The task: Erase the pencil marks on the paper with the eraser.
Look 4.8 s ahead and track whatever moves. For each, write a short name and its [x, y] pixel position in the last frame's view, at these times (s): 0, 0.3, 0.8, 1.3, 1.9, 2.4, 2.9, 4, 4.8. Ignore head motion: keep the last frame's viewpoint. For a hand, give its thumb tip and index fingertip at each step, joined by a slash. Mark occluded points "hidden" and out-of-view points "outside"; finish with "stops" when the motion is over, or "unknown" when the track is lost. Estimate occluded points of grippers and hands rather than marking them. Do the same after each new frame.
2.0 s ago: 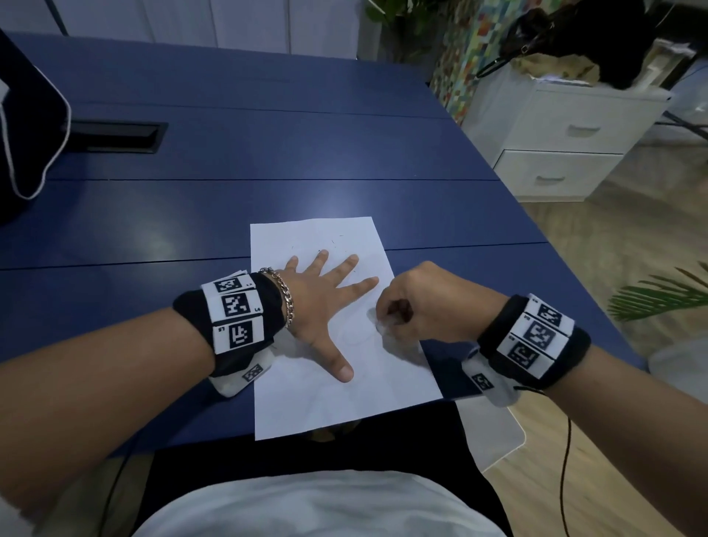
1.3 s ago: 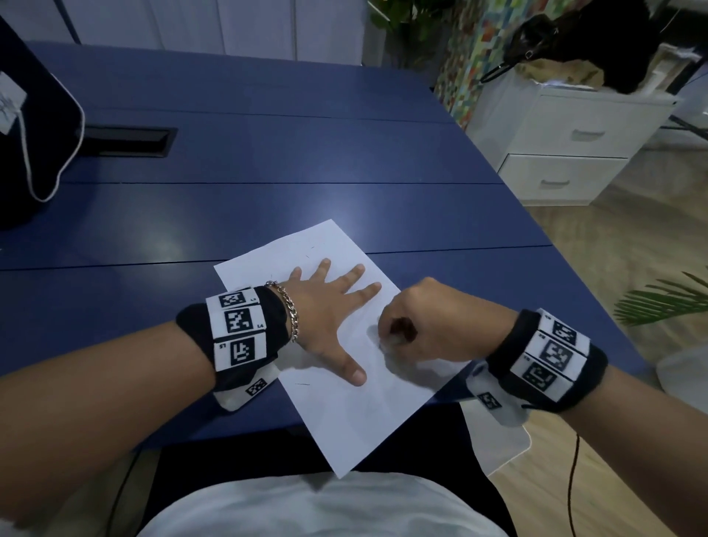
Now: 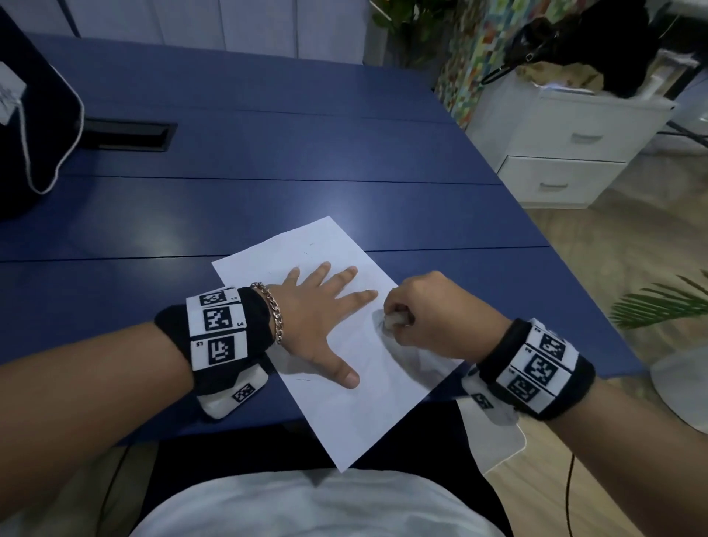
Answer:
white sheet of paper: [334, 326] [334, 324] [334, 325] [334, 325] [333, 326] [332, 323] [338, 312] [333, 308] [347, 301]
small white eraser: [393, 321] [387, 316] [378, 308] [383, 314] [389, 320] [457, 336] [398, 388] [387, 329] [407, 326]
left hand: [353, 384]/[373, 287] [354, 384]/[369, 279] [355, 386]/[364, 276] [353, 387]/[362, 275] [354, 387]/[362, 276] [321, 371]/[347, 283] [338, 384]/[350, 294] [345, 415]/[368, 302] [333, 393]/[367, 297]
right hand: [402, 321]/[406, 331] [379, 348]/[386, 351] [385, 310]/[389, 315] [375, 338]/[376, 342] [397, 319]/[394, 325] [461, 340]/[461, 332] [407, 395]/[407, 395] [395, 332]/[398, 339] [413, 326]/[414, 333]

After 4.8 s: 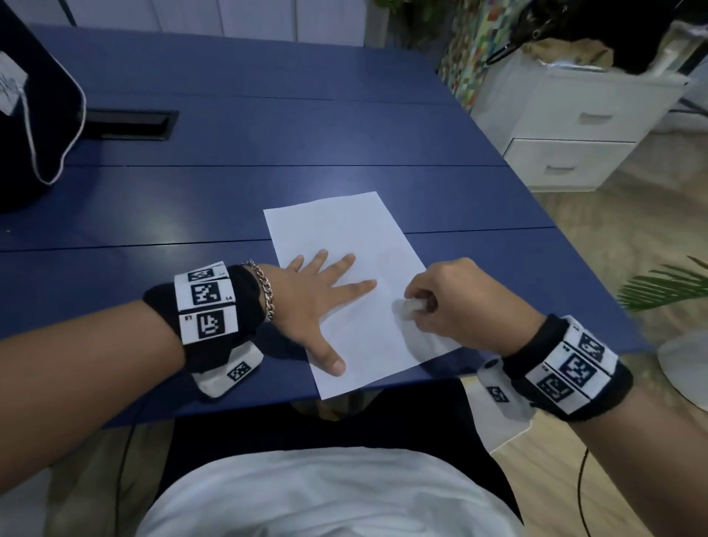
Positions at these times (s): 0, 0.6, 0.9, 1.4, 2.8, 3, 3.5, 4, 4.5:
white sheet of paper: [352, 283] [350, 282] [350, 282] [351, 283] [336, 284] [337, 284] [329, 298] stops
small white eraser: [412, 307] [379, 318] [379, 315] [380, 311] [415, 322] [432, 304] [417, 304] [412, 325] [432, 322]
left hand: [340, 372]/[371, 280] [340, 375]/[371, 277] [340, 375]/[372, 277] [343, 376]/[373, 276] [377, 382]/[392, 279] [376, 382]/[390, 279] [378, 384]/[398, 277] [376, 384]/[396, 277] [354, 348]/[348, 232]
right hand: [418, 306]/[419, 313] [382, 318]/[394, 325] [381, 329]/[391, 339] [386, 310]/[389, 319] [424, 325]/[423, 333] [434, 305]/[435, 309] [419, 306]/[421, 310] [418, 329]/[411, 329] [439, 326]/[432, 325]

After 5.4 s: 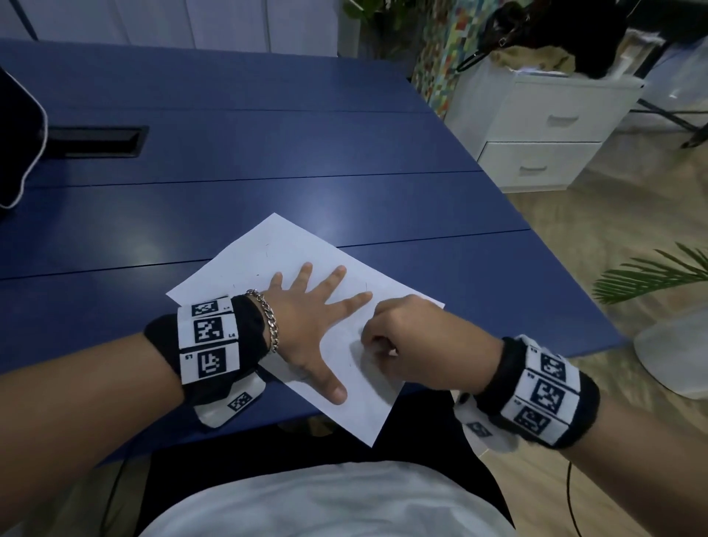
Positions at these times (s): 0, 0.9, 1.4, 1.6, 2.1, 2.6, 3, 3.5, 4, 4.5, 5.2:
small white eraser: hidden [394, 307] [395, 315] [395, 318] [403, 327] [411, 335] [398, 324] [371, 322] [384, 351] [383, 321] [379, 376]
left hand: [339, 402]/[367, 290] [339, 404]/[366, 288] [338, 404]/[365, 289] [342, 403]/[362, 284] [344, 403]/[348, 276] [294, 411]/[344, 277] [321, 373]/[339, 268] [350, 385]/[357, 276] [350, 386]/[357, 276] [351, 386]/[359, 275] [246, 287]/[290, 265]
right hand: [385, 358]/[392, 362] [404, 304]/[407, 318] [391, 361]/[392, 364] [402, 323]/[405, 326] [365, 339]/[371, 348] [422, 337]/[409, 332] [401, 333]/[391, 328] [382, 324]/[372, 321] [390, 348]/[384, 348] [389, 322]/[384, 325] [385, 377]/[378, 374]

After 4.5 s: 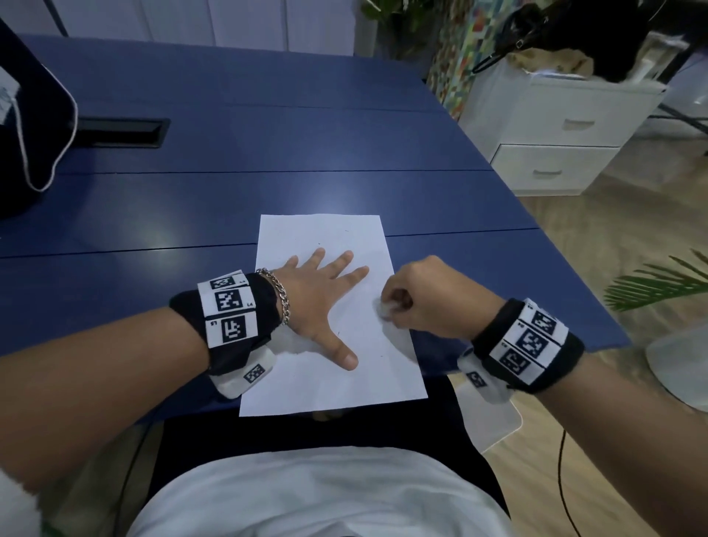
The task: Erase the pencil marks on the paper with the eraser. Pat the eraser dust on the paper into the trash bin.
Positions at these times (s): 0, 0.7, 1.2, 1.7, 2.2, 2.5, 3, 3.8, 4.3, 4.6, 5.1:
white sheet of paper: [326, 304] [327, 302] [334, 295] [335, 294] [335, 294] [333, 293] [336, 292] [336, 294] [333, 310] [318, 305] [323, 306]
small white eraser: [387, 309] [382, 359] [423, 303] [340, 295] [343, 332] [341, 305] [349, 293] [379, 300] [398, 304] [450, 298] [450, 299]
left hand: [354, 369]/[366, 265] [257, 272]/[300, 253] [268, 288]/[304, 253] [298, 331]/[330, 261] [297, 334]/[333, 263] [294, 336]/[334, 263] [320, 353]/[343, 266] [316, 356]/[340, 263] [271, 354]/[333, 271] [274, 225]/[309, 184] [281, 221]/[273, 218]
right hand: [394, 310]/[389, 313] [387, 360]/[380, 357] [426, 303]/[425, 311] [347, 291]/[353, 300] [346, 337]/[355, 338] [349, 309]/[348, 314] [354, 295]/[351, 295] [344, 304]/[345, 315] [392, 303]/[387, 294] [451, 298]/[452, 299] [424, 357]/[400, 314]

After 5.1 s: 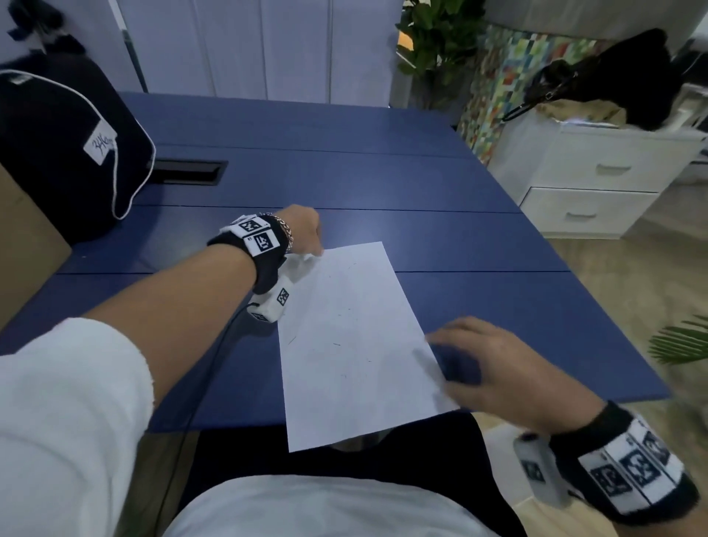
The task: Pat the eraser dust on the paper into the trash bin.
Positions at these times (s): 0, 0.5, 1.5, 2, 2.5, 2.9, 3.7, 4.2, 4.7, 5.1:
white sheet of paper: [352, 334] [347, 329] [353, 340] [369, 363] [369, 399] [409, 471] [495, 536] [453, 456] [458, 453] [468, 451]
left hand: [318, 253]/[311, 250] [330, 255]/[324, 238] [325, 264]/[326, 260] [282, 319]/[288, 300] [265, 367]/[287, 331] [297, 436]/[327, 412] [414, 536]/[431, 528] [408, 461]/[419, 463] [440, 458]/[444, 458] [439, 458]/[450, 459]
right hand: [451, 391]/[427, 346] [385, 427]/[381, 417] [427, 423]/[406, 413] [492, 391]/[475, 373] [490, 416]/[474, 390] [557, 492]/[526, 458] outside [547, 506]/[535, 498] [534, 506]/[526, 491] [492, 490]/[474, 466]

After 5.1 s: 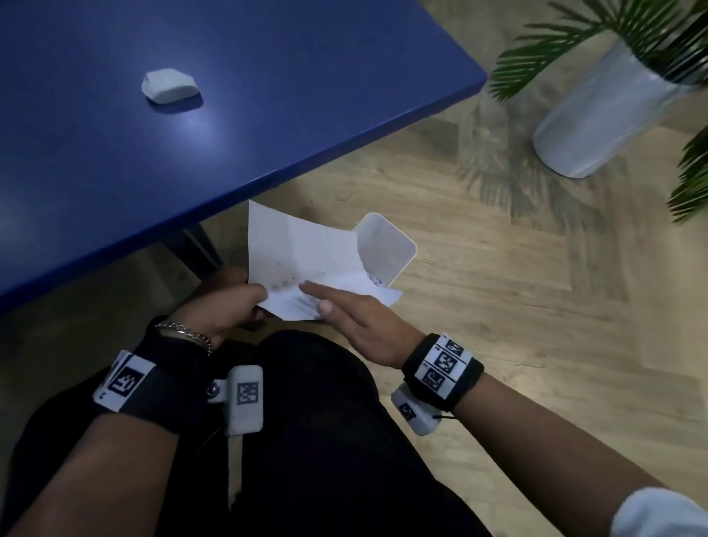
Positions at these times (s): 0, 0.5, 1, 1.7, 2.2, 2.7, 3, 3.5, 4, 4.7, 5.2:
white sheet of paper: [311, 269] [309, 277] [311, 280] [312, 275] [315, 278] [317, 292] [313, 279] [325, 277] [316, 279] [317, 258] [318, 262]
left hand: [263, 296]/[277, 291] [275, 302]/[288, 291] [274, 305]/[287, 294] [268, 308]/[280, 301] [267, 309]/[281, 301] [251, 269]/[254, 286] [264, 272]/[268, 291] [277, 272]/[288, 277] [280, 269]/[286, 286] [250, 249]/[265, 244] [238, 243]/[236, 270]
right hand: [322, 301]/[304, 284] [349, 293]/[358, 272] [354, 299]/[364, 283] [327, 276]/[329, 246] [390, 273]/[397, 259] [385, 293]/[382, 300] [380, 248]/[380, 241] [319, 267]/[323, 252] [302, 260]/[299, 244] [381, 252]/[382, 252] [394, 258]/[386, 268]

